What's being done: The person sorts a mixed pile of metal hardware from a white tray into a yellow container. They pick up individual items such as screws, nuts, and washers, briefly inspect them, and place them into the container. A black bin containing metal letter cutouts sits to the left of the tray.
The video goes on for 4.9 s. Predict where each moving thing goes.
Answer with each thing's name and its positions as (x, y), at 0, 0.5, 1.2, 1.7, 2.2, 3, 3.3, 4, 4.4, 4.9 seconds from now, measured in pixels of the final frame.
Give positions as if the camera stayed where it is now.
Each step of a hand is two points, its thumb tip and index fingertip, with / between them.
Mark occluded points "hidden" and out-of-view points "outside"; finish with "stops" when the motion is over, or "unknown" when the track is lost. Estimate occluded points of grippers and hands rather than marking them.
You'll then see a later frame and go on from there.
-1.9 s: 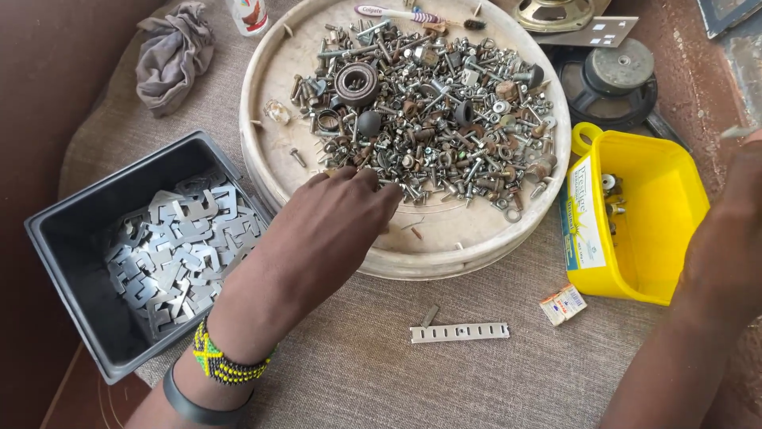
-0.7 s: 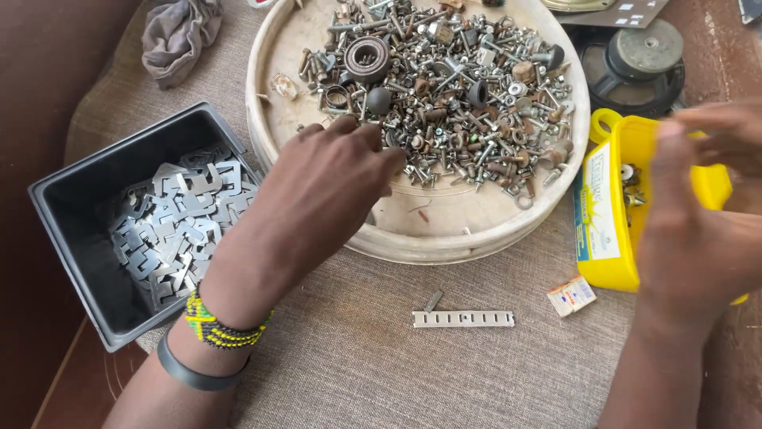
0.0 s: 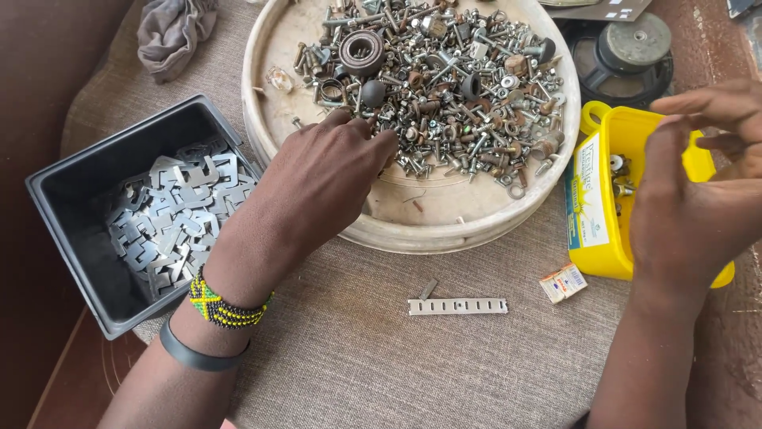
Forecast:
small metal fastener: hidden (472, 156) (495, 154) hidden hidden hidden hidden hidden hidden hidden
thin dark screw: hidden hidden hidden (388, 51) (389, 61) (704, 122) hidden hidden hidden hidden
left hand: (351, 165)/(367, 163) (465, 156)/(464, 140) (484, 162)/(492, 143) (397, 68)/(409, 37) (390, 72)/(401, 57) (342, 160)/(331, 150) (348, 154)/(347, 151) (334, 161)/(335, 166) (337, 170)/(348, 165) (350, 174)/(359, 164)
right hand: (678, 118)/(663, 112) (465, 180)/(495, 119) (492, 172)/(522, 120) (600, 119)/(597, 117) unknown

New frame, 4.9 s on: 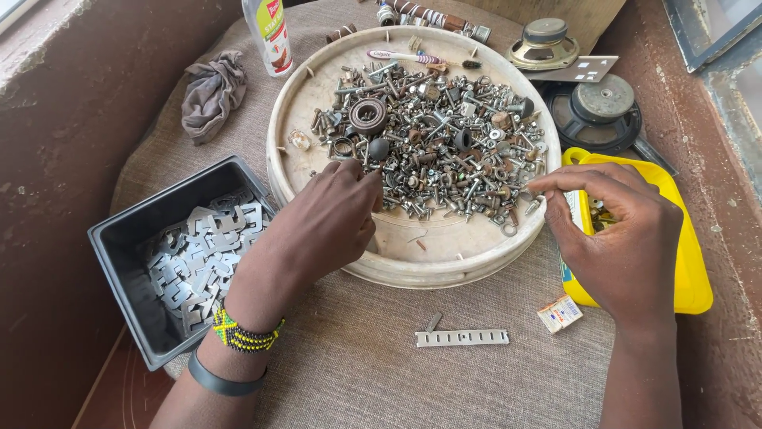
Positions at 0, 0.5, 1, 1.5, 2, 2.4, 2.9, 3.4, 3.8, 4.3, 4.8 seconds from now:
short steel bolt: (318, 177) (318, 177) (318, 177) (318, 177) (318, 177) (318, 177) (318, 177) (318, 177) (318, 177) (318, 177) (363, 191)
round-headed silver screw: hidden hidden (464, 220) (459, 223) (454, 218) (462, 222) (488, 249) (672, 167) hidden hidden hidden
left hand: (360, 217)/(368, 208) (348, 207)/(370, 217) (477, 234)/(481, 231) (477, 233)/(471, 227) (464, 221)/(467, 223) (481, 236)/(463, 212) (490, 251)/(480, 218) (462, 224)/(464, 209) (474, 222)/(468, 209) (414, 179)/(419, 170) (303, 181)/(310, 182)
right hand: (555, 189)/(537, 188) (548, 192)/(533, 191) (486, 244)/(484, 217) (586, 194)/(588, 184) (609, 193)/(586, 174) (475, 245)/(478, 217) (483, 254)/(493, 246) (676, 168)/(679, 161) (575, 202)/(564, 188) (570, 189)/(574, 180) (666, 180)/(661, 155)

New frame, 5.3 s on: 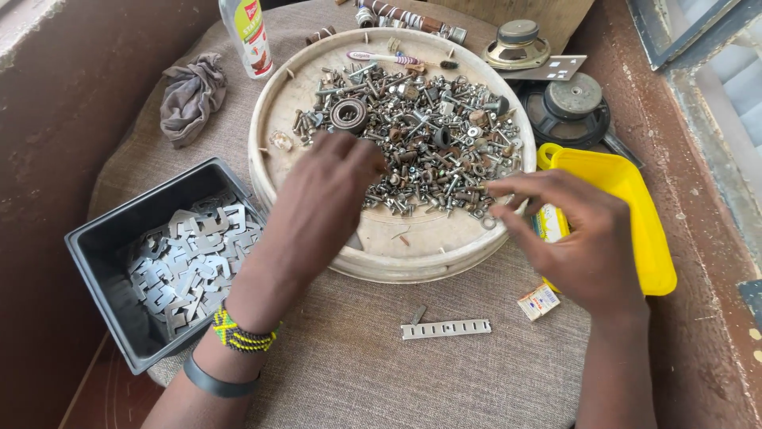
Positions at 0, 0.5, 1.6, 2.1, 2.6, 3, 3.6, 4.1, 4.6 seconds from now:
round brass disc: (328, 194) (328, 194) (328, 194) (328, 194) (328, 194) (367, 187) (425, 176) (471, 168) (201, 300)
short steel bolt: (394, 203) (458, 221) hidden hidden hidden hidden hidden hidden hidden
left hand: (363, 172)/(380, 173) (461, 226)/(445, 215) (337, 172)/(334, 169) (449, 217)/(441, 214) (313, 185)/(316, 186) (322, 183)/(322, 175) (436, 208)/(434, 205) (386, 202)/(408, 190) (381, 208)/(393, 190)
right hand: (495, 207)/(495, 190) (464, 239)/(466, 216) (580, 173)/(571, 164) (453, 230)/(458, 203) (631, 159)/(632, 148) (601, 165)/(590, 155) (451, 245)/(451, 204) (460, 183)/(462, 179) (375, 211)/(370, 195)

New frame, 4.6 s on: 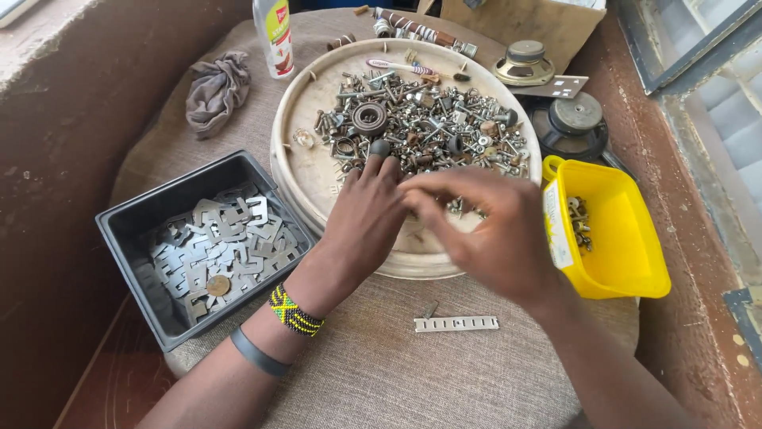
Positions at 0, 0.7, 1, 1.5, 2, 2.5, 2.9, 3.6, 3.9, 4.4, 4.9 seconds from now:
silver screw: hidden (453, 174) (502, 148) hidden hidden hidden hidden hidden hidden hidden hidden
small grey screw: hidden hidden hidden hidden (464, 183) (507, 161) hidden hidden hidden hidden hidden
small steel screw: hidden hidden hidden hidden hidden hidden hidden (460, 179) (472, 191) (582, 140) hidden
left hand: (396, 204)/(407, 188) (440, 165)/(433, 156) (410, 173)/(409, 170) (369, 199)/(385, 196) (460, 183)/(451, 179) (407, 175)/(416, 165) (368, 198)/(384, 198) (451, 177)/(446, 179) (470, 193)/(453, 198) (394, 184)/(391, 188) (405, 198)/(398, 201)
right hand: (407, 199)/(403, 184) (441, 194)/(449, 163) (517, 158)/(514, 147) (609, 144)/(588, 132) (455, 203)/(461, 155) (506, 169)/(517, 156) (651, 154)/(636, 125) (473, 190)/(476, 164) (462, 199)/(465, 176) (584, 141)/(582, 128) (545, 162)/(530, 159)

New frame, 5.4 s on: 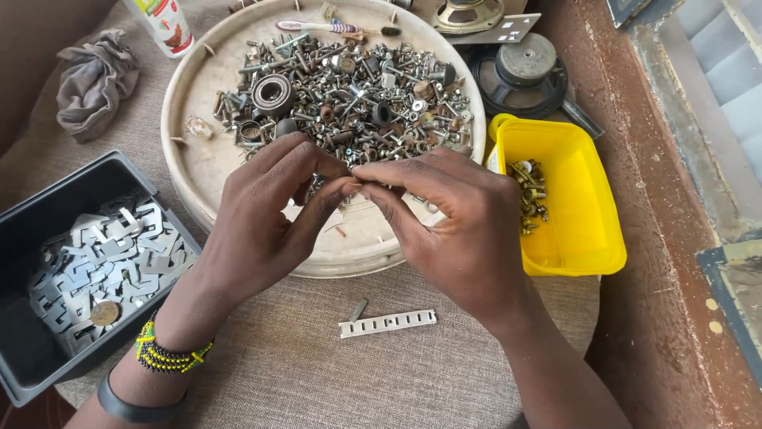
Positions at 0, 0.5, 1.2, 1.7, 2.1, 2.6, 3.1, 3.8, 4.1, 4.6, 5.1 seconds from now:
small steel screw: (356, 182) (420, 145) hidden hidden hidden hidden hidden hidden hidden hidden hidden
small grey bolt: hidden hidden hidden hidden hidden (333, 183) (549, 105) hidden hidden hidden hidden
small dark bolt: hidden hidden hidden hidden hidden hidden hidden hidden hidden (345, 186) (573, 117)
left hand: (352, 185)/(341, 186) (326, 175)/(323, 170) (310, 178)/(310, 176) (302, 190)/(295, 189) (315, 179)/(311, 182) (326, 183)/(317, 185) (293, 187)/(307, 176) (296, 186)/(304, 189) (306, 179)/(310, 180) (350, 195)/(324, 176) (306, 190)/(328, 164)
right hand: (355, 189)/(358, 163) (425, 148)/(427, 130) (492, 145)/(459, 131) (442, 158)/(414, 148) (364, 204)/(351, 163) (342, 190)/(333, 168) (555, 113)/(542, 85) (423, 161)/(399, 151) (398, 173)/(376, 164) (357, 192)/(349, 163) (579, 117)/(576, 82)

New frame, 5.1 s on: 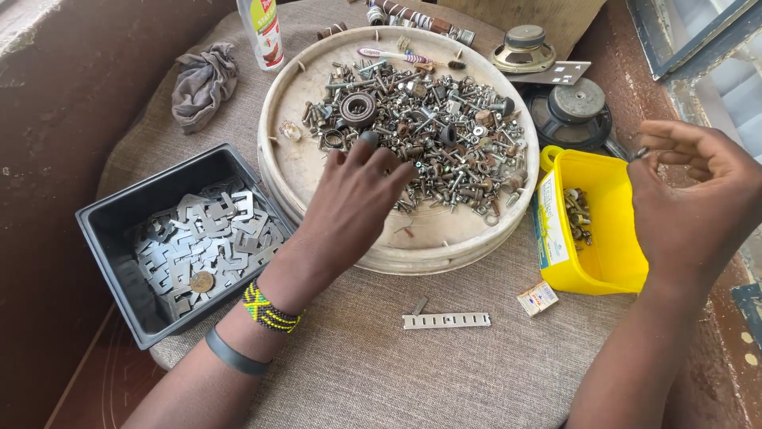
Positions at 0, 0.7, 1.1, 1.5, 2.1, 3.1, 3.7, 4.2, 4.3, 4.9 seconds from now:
thin silver screw: hidden hidden hidden (462, 177) (611, 158) hidden hidden hidden hidden hidden
left hand: (387, 193)/(410, 172) (415, 189)/(412, 190) (435, 184)/(425, 185) (462, 183)/(452, 182) (419, 190)/(432, 180) (372, 175)/(372, 173) (357, 198)/(367, 190) (354, 183)/(370, 178) (357, 182)/(372, 177) (382, 184)/(377, 186)
right hand: (644, 155)/(646, 125) (491, 183)/(475, 164) (455, 205)/(448, 171) (477, 201)/(471, 176) (622, 156)/(618, 134) (584, 167)/(582, 154) (563, 181)/(544, 164) (517, 176)/(504, 171) (512, 180)/(500, 174) (510, 183)/(498, 175)

